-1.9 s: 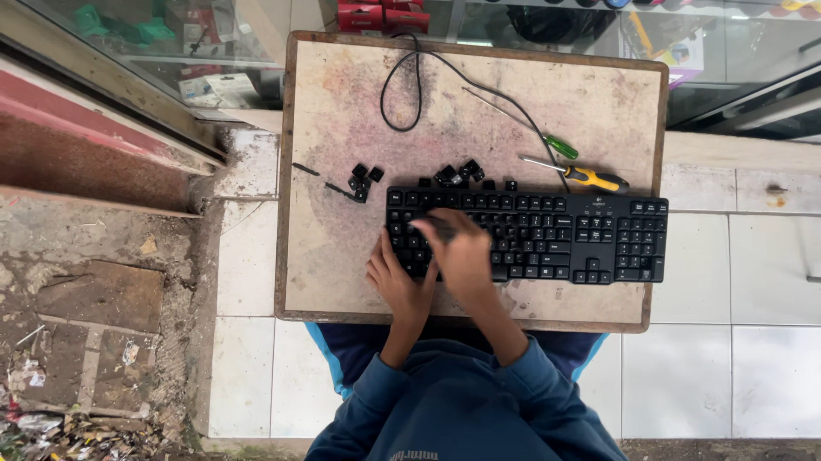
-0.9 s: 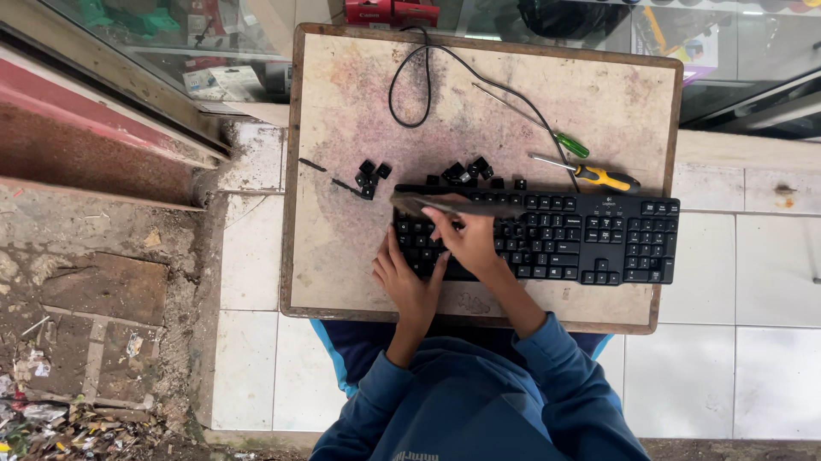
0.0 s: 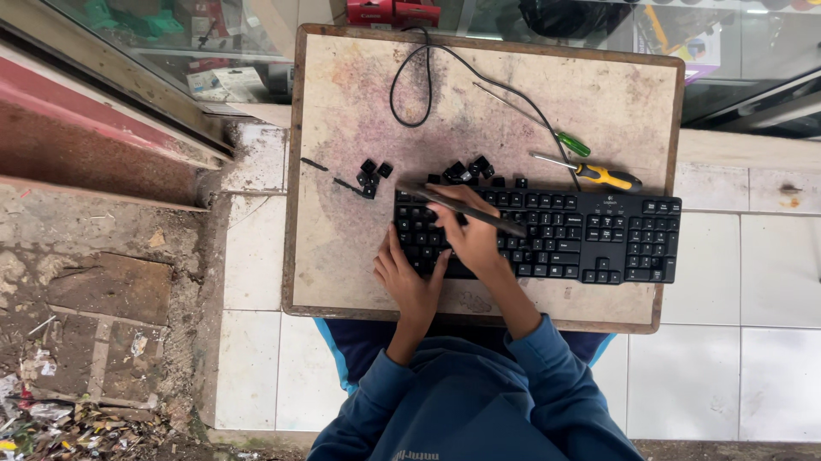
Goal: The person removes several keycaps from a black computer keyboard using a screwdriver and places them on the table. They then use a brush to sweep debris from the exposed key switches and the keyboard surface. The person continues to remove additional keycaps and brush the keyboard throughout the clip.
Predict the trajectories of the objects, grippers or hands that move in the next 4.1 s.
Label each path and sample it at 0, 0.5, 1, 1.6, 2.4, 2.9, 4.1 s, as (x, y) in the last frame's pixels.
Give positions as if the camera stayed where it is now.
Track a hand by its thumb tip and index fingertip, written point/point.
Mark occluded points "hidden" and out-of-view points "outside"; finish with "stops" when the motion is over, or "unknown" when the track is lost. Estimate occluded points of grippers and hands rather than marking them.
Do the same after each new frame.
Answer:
flat paintbrush with dark handle: (462, 209) (431, 226) (572, 226) (402, 245) (497, 230) (480, 215) (452, 233)
right hand: (432, 202)/(429, 192) (414, 221)/(399, 208) (538, 219)/(540, 217) (378, 231)/(389, 227) (475, 218)/(486, 214) (453, 214)/(445, 215) (429, 224)/(421, 211)

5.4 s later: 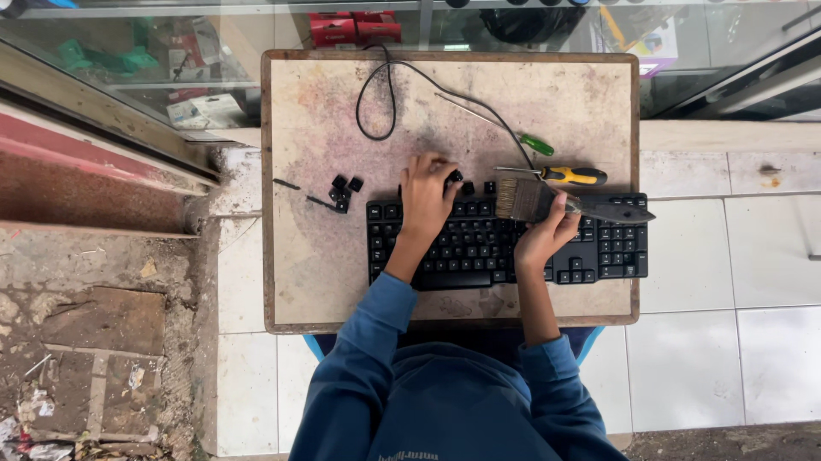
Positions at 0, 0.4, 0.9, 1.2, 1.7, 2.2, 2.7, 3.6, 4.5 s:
flat paintbrush with dark handle: (571, 205) (572, 205) (550, 232) (536, 271) (494, 290) (501, 291) (479, 288) (549, 230) (550, 230)
black keycap: hidden hidden (441, 256) (438, 250) (437, 255) (428, 255) (414, 246) hidden hidden
left hand: (458, 184)/(455, 170) (463, 178)/(463, 180) (446, 262)/(439, 249) (431, 256)/(439, 237) (436, 263)/(437, 244) (427, 263)/(427, 242) (413, 251)/(414, 232) (389, 234)/(395, 227) (388, 226)/(394, 227)
right hand: (567, 197)/(554, 197) (572, 196)/(557, 196) (548, 226)/(537, 225) (525, 264)/(517, 258) (473, 282)/(476, 269) (480, 280)/(476, 266) (461, 276)/(457, 257) (539, 221)/(534, 205) (536, 219)/(533, 204)

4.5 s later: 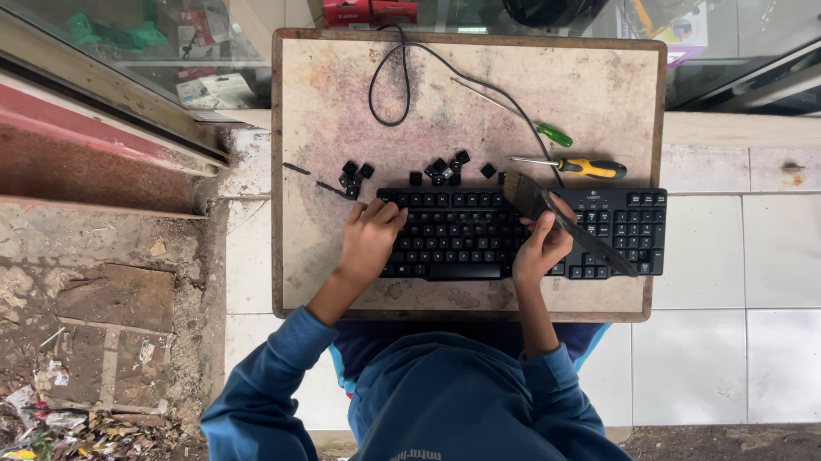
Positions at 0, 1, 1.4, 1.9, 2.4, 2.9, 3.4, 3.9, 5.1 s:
flat paintbrush with dark handle: (567, 223) (578, 224) (579, 227) (581, 227) (530, 238) (534, 224) (535, 234) (532, 241) (542, 231)
black keycap: hidden hidden hidden (452, 163) (458, 212) (460, 215) (462, 215) (466, 215) (384, 215)
left hand: (400, 214)/(405, 215) (401, 219)/(398, 223) (453, 173)/(444, 163) (468, 165)/(462, 151) (461, 225)/(456, 196) (466, 221)/(461, 199) (469, 225)/(464, 201) (469, 226)/(465, 201) (386, 221)/(386, 210)
right hand: (554, 211)/(550, 196) (571, 217)/(566, 201) (573, 217)/(570, 200) (573, 217)/(569, 204) (512, 229)/(518, 217) (515, 224)/(497, 226) (515, 223)/(494, 225) (507, 219)/(495, 221) (524, 216)/(511, 212)

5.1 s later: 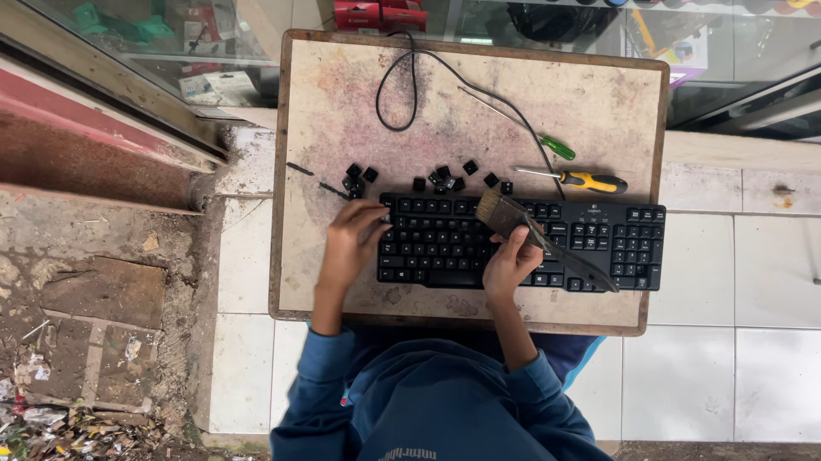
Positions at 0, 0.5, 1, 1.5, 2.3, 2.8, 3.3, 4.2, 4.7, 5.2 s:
flat paintbrush with dark handle: (544, 242) (544, 240) (544, 240) (543, 239) (543, 240) (543, 239) (542, 240) (539, 241) (544, 242) (559, 268)
left hand: (388, 225)/(389, 213) (382, 226)/(391, 213) (387, 220)/(380, 197) (393, 221)/(381, 210) (394, 225)/(382, 214) (394, 226)/(381, 210) (383, 218)/(375, 212) (388, 218)/(376, 217) (387, 221)/(377, 219) (410, 202)/(405, 191)
right hand: (526, 226)/(514, 221) (525, 226)/(515, 223) (525, 226)/(512, 226) (525, 228)/(513, 227) (524, 228)/(512, 230) (523, 228)/(509, 229) (524, 228)/(510, 228) (521, 229)/(508, 231) (531, 230)/(513, 234) (558, 251)/(579, 240)

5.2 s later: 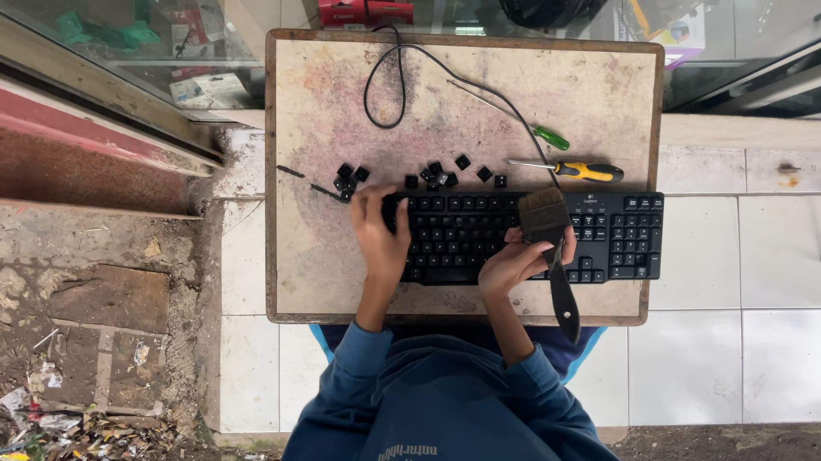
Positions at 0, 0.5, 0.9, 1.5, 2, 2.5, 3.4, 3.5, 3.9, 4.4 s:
flat paintbrush with dark handle: (554, 260) (554, 256) (553, 253) (549, 252) (538, 242) (528, 253) (528, 259) (520, 257) (519, 258) (526, 254)
black keycap: (500, 181) (500, 181) (502, 178) (483, 170) (440, 207) (451, 216) (455, 217) (450, 222) (452, 221) (468, 226)
left hand: (401, 199)/(395, 189) (445, 184)/(442, 179) (505, 182)/(506, 174) (484, 171)/(496, 157) (440, 216)/(440, 195) (453, 224)/(446, 195) (454, 226)/(449, 206) (451, 226)/(447, 207) (454, 230)/(448, 209) (469, 235)/(465, 216)
right hand: (552, 243)/(574, 231) (550, 242)/(572, 230) (550, 239)/(569, 226) (551, 234)/(556, 221) (533, 240)/(525, 216) (499, 239)/(499, 218) (503, 242)/(488, 231) (485, 238)/(472, 236) (484, 235)/(473, 237) (493, 227)/(486, 227)

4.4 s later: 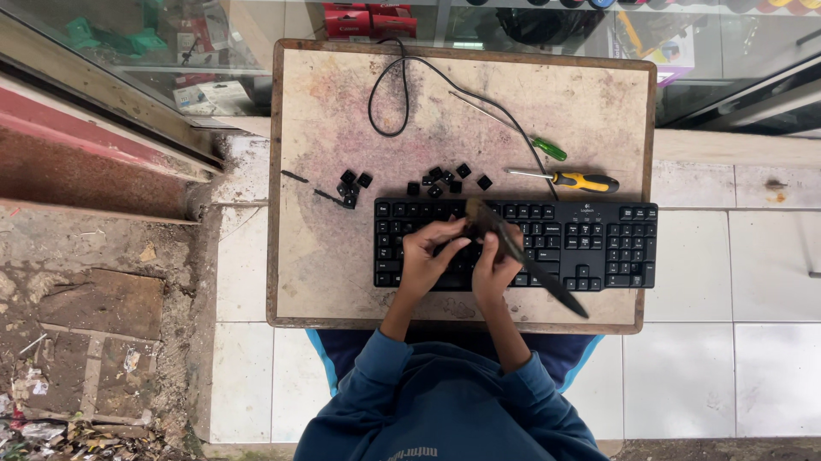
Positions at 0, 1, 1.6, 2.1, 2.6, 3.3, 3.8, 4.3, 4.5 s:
flat paintbrush with dark handle: (525, 259) (550, 271) (552, 266) (548, 264) (546, 262) (547, 258) (548, 257) (548, 257) (535, 254)
black keycap: (468, 230) (463, 231) (407, 227) hidden hidden hidden hidden hidden hidden
black keycap: (427, 179) (427, 179) (427, 179) (427, 179) (427, 179) (427, 179) (434, 182) (441, 184) (457, 218)
left hand: (469, 240)/(466, 221) (464, 241)/(459, 218) (409, 231)/(410, 223) (408, 230)/(409, 225) (407, 225)/(410, 222) (419, 211)/(408, 217) (429, 186)/(428, 184) (448, 191)/(440, 181) (453, 216)/(455, 204)
right hand: (493, 232)/(486, 232) (539, 245)/(524, 234) (547, 240)/(534, 229) (542, 240)/(531, 228) (537, 239)/(533, 226) (538, 236)/(528, 231) (537, 235)/(528, 229) (533, 237)/(524, 230) (511, 236)/(499, 235)

